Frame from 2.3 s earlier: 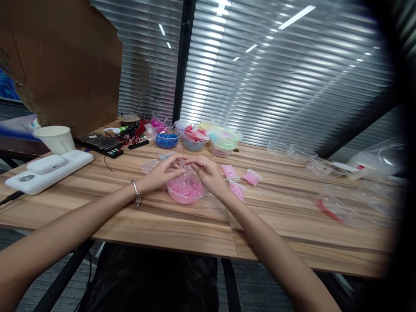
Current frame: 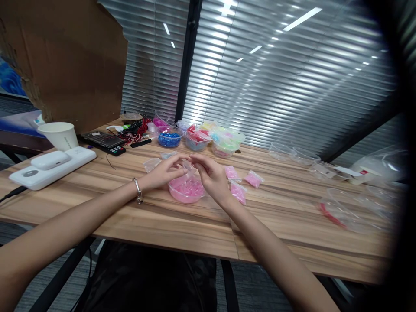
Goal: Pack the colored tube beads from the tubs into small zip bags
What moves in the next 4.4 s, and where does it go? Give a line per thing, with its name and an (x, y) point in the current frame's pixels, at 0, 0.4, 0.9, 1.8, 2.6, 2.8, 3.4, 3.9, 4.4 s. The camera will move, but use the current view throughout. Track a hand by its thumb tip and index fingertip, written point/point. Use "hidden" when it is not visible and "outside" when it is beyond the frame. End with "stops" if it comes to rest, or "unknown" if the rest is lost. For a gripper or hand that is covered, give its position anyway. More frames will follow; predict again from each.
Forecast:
left hand: (187, 172)/(192, 159) (187, 172)/(192, 158) (185, 167)/(189, 154) (187, 168)/(188, 150) stops
right hand: (198, 164)/(190, 156) (195, 166)/(190, 155) (199, 164)/(193, 162) (184, 185)/(182, 189) (190, 198)/(185, 195) (188, 196)/(186, 193) (189, 191)/(184, 190) (188, 188)/(184, 186) (188, 183)/(184, 178)

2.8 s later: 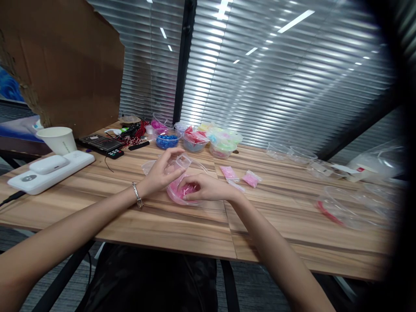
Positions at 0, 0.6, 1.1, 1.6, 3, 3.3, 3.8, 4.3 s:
small clear zip bag: (182, 165) (182, 164) (182, 164) (181, 164) (183, 169) stops
left hand: (185, 171)/(184, 151) (184, 169)/(184, 151) (184, 168)/(183, 151) (183, 166)/(184, 151) (186, 171)/(187, 165) (186, 178)/(188, 172) (186, 178)/(190, 168) (185, 173)/(189, 165)
right hand: (185, 197)/(183, 194) (187, 192)/(182, 192) (185, 189)/(181, 187) (185, 184)/(181, 179) (194, 167)/(190, 162) (196, 163)/(193, 157) (195, 163)/(191, 158) (201, 157)/(190, 159)

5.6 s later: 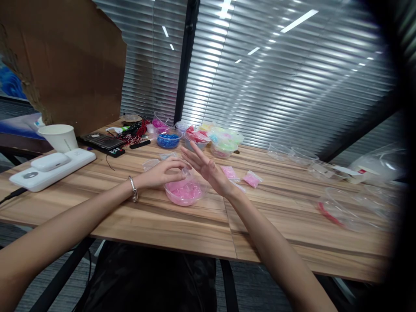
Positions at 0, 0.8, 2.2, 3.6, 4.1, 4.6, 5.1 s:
small clear zip bag: (186, 174) (184, 172) (180, 161) (181, 162) (179, 162) (184, 165) (188, 170)
left hand: (186, 177)/(190, 170) (185, 168)/(189, 166) (180, 161)/(180, 151) (181, 161)/(183, 154) (181, 161)/(181, 154) (184, 165)/(184, 160) (189, 174)/(190, 168)
right hand: (210, 161)/(189, 142) (206, 167)/(184, 147) (182, 196)/(174, 182) (186, 179)/(183, 177) (187, 173)/(186, 171) (192, 164)/(191, 162) (194, 163)/(192, 162)

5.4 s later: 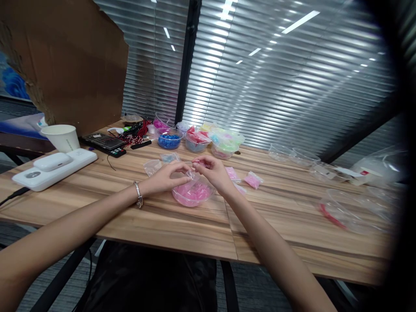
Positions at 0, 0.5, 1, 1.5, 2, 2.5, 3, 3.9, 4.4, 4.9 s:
small clear zip bag: (192, 175) (193, 177) (190, 173) (189, 171) (188, 169) (185, 164) (182, 162) (185, 164) stops
left hand: (191, 180)/(194, 173) (192, 183)/(195, 170) (193, 178)/(192, 168) (191, 173)/(190, 163) (190, 171)/(191, 161) (187, 168)/(184, 157) (185, 163)/(180, 151) (186, 168)/(184, 154) stops
right hand: (195, 164)/(193, 162) (193, 166)/(191, 163) (193, 165)/(188, 162) (209, 156)/(188, 156) (209, 156)/(188, 156) (200, 162)/(193, 148) (185, 186)/(184, 165) (193, 192)/(189, 188) (190, 184)/(189, 184) (189, 180)/(188, 180)

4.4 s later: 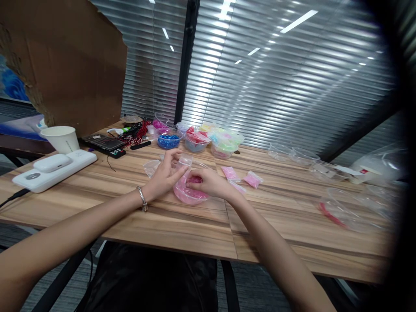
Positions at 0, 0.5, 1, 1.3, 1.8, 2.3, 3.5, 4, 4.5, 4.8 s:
small clear zip bag: (185, 165) (185, 166) (186, 166) (186, 167) (188, 169) (192, 175) (191, 174) stops
left hand: (187, 169)/(182, 152) (187, 169)/(183, 154) (188, 169)/(184, 159) (188, 170)/(185, 160) (190, 173)/(187, 162) (193, 180)/(195, 170) (192, 177)/(192, 169) (192, 173)/(192, 167) (191, 171)/(192, 161) (190, 170)/(191, 159)
right hand: (190, 184)/(189, 185) (189, 180)/(187, 180) (190, 174)/(187, 176) (191, 172)/(189, 172) (193, 169)/(189, 170) (194, 165)/(190, 165) (195, 165)/(188, 161) stops

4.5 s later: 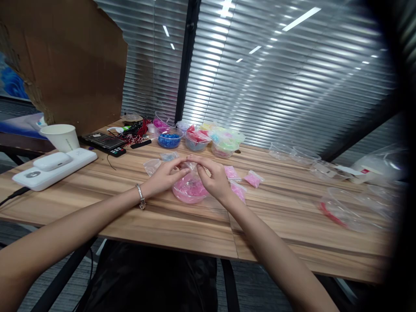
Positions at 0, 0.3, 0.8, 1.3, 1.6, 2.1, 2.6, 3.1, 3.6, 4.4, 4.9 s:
left hand: (191, 170)/(193, 160) (190, 169)/(192, 158) (190, 170)/(191, 156) (189, 169)/(190, 156) (189, 168)/(193, 159) (189, 169)/(192, 165) (191, 173)/(193, 167) (191, 172)/(193, 163) (190, 171)/(189, 155) (187, 166)/(187, 151) (189, 170)/(190, 153)
right hand: (200, 167)/(187, 160) (198, 166)/(187, 158) (199, 165)/(187, 157) (199, 163)/(190, 154) (200, 164)/(189, 155) (197, 163)/(187, 156) (196, 165)/(188, 148) (193, 167)/(184, 149) (194, 167)/(184, 152) (194, 173)/(190, 171) (191, 180)/(192, 181)

